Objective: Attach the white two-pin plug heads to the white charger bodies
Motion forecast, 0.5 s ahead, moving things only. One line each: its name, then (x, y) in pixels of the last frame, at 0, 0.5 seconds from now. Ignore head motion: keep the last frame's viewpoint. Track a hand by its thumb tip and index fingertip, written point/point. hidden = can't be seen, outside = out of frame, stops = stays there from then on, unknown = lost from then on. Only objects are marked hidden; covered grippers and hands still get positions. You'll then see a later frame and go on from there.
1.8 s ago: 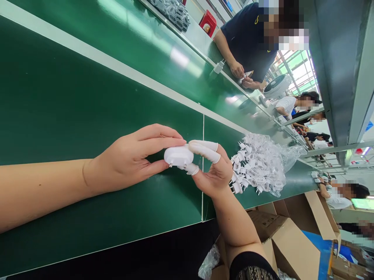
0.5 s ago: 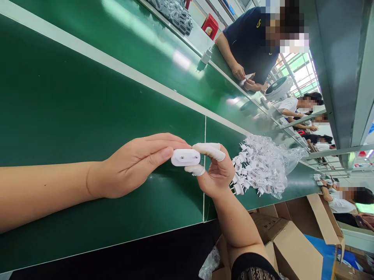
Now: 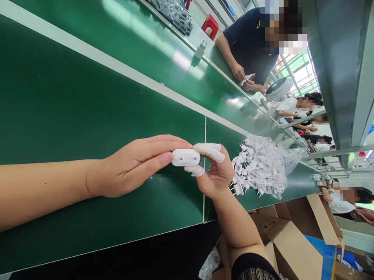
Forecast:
white charger with two-pin plug: (186, 157) (173, 160)
left hand: (172, 157)/(194, 154) (183, 163)/(189, 154)
right hand: (190, 164)/(197, 150) (183, 168)/(198, 149)

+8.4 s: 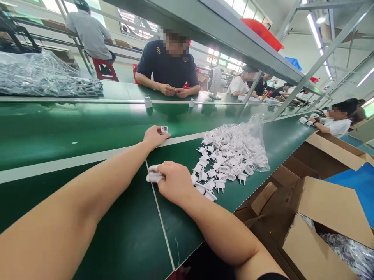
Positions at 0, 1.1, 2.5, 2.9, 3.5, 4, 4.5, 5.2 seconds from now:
white charger body: (164, 131) (86, 243) (92, 241) (92, 241) (82, 233) (69, 242) (68, 244) (76, 249)
white two-pin plug head: (154, 177) (95, 231) (99, 232) (105, 229) (101, 222) (88, 249) (86, 254) (86, 230)
left hand: (171, 135)/(164, 130) (109, 238)/(118, 228) (104, 241)/(119, 230) (107, 238)/(118, 230) (94, 234)/(110, 215) (76, 248)/(83, 230) (76, 250)/(83, 229) (94, 251)/(95, 240)
right hand: (155, 179)/(148, 171) (108, 223)/(98, 224) (115, 219)/(103, 225) (122, 213)/(111, 222) (102, 241)/(103, 204) (106, 230)/(90, 225) (105, 234)/(83, 229) (95, 246)/(82, 228)

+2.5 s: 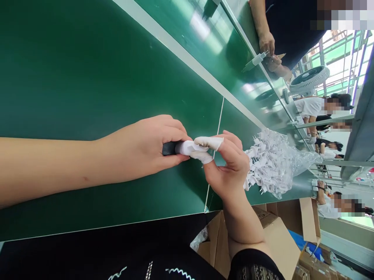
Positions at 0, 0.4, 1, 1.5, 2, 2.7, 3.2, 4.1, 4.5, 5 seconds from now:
white charger body: (174, 148) (176, 149) (190, 142) (197, 148) (196, 149) (193, 156) (192, 157) (187, 154) (182, 156) (184, 149)
white two-pin plug head: (187, 148) (188, 147) (189, 139) (187, 158) (186, 160) (190, 141) (192, 141) (189, 135) (178, 135) (181, 132)
left hand: (190, 159)/(187, 154) (189, 158)/(187, 154) (189, 148)/(196, 140) (177, 149)/(206, 146) (177, 150)/(205, 146) (191, 164)/(189, 154) (191, 166)/(185, 157) (190, 163)/(177, 161) (195, 139)/(188, 145) (196, 149)/(188, 145)
right hand: (201, 148)/(196, 147) (204, 147)/(199, 149) (186, 156)/(203, 128) (204, 156)/(207, 145) (204, 159)/(210, 147) (202, 165)/(208, 145) (201, 165)/(206, 145) (194, 166)/(197, 144) (184, 171)/(193, 149) (190, 157)/(192, 140)

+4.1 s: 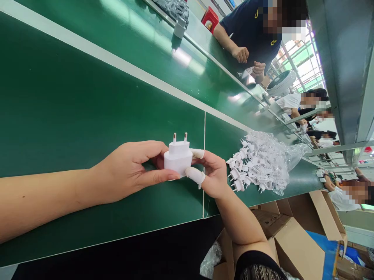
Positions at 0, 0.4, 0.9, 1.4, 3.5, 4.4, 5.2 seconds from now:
white charger body: (178, 164) (173, 166) (177, 161) (146, 40) hidden hidden hidden
white two-pin plug head: (179, 148) (169, 150) (172, 146) (132, 33) hidden hidden hidden
left hand: (178, 170)/(168, 171) (178, 149)/(176, 155) (181, 158)/(177, 156) (146, 45)/(140, 45) unknown
right hand: (183, 172)/(184, 153) (175, 178)/(180, 158) (180, 166)/(181, 151) (177, 157)/(174, 148) (177, 153)/(174, 144) (163, 147)/(164, 132) (165, 150)/(164, 135)

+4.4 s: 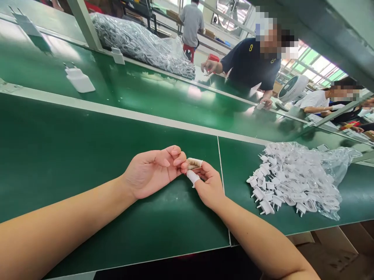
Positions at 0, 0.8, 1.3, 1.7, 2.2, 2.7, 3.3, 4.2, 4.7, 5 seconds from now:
left hand: (170, 163)/(169, 156) (189, 173)/(177, 169) (189, 167)/(179, 166) (183, 174)/(186, 158) (182, 180)/(191, 163) (182, 187)/(186, 169) (183, 190)/(179, 170) (167, 141)/(178, 171) (185, 147)/(170, 165) (184, 148)/(170, 166)
right hand: (185, 174)/(185, 161) (187, 176)/(186, 164) (190, 177)/(189, 163) (202, 168)/(199, 155) (200, 169)/(197, 156) (201, 170)/(196, 157) (200, 170)/(196, 157) (213, 156)/(201, 153) (209, 158)/(199, 155) (210, 159)/(197, 157)

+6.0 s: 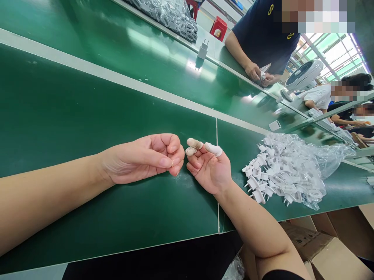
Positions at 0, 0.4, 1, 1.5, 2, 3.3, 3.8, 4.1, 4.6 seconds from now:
left hand: (175, 164)/(167, 155) (181, 160)/(164, 155) (180, 159)/(176, 152) (178, 167)/(180, 159) (178, 170)/(175, 161) (158, 161)/(177, 162) (193, 190)/(207, 154) (193, 190)/(204, 150) (194, 191)/(202, 149)

